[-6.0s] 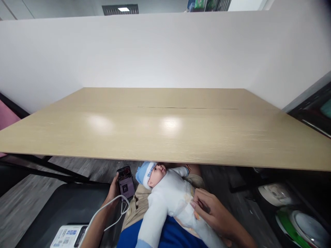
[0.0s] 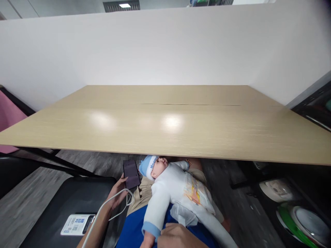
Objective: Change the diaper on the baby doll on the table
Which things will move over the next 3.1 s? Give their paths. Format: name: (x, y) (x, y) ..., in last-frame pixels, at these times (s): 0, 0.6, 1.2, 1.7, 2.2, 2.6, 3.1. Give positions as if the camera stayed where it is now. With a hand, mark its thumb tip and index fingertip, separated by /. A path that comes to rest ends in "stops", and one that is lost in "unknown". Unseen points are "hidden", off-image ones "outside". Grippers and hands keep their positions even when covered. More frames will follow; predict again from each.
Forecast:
black smartphone with white cable: (131, 174) (123, 175) (126, 175) (128, 177) (128, 177) (127, 172) (127, 171)
left hand: (130, 178)/(132, 168) (117, 168)/(126, 166) (120, 166)/(130, 166) (126, 169)/(133, 170) (132, 175)/(131, 170) (132, 180)/(128, 168) (131, 181)/(127, 166)

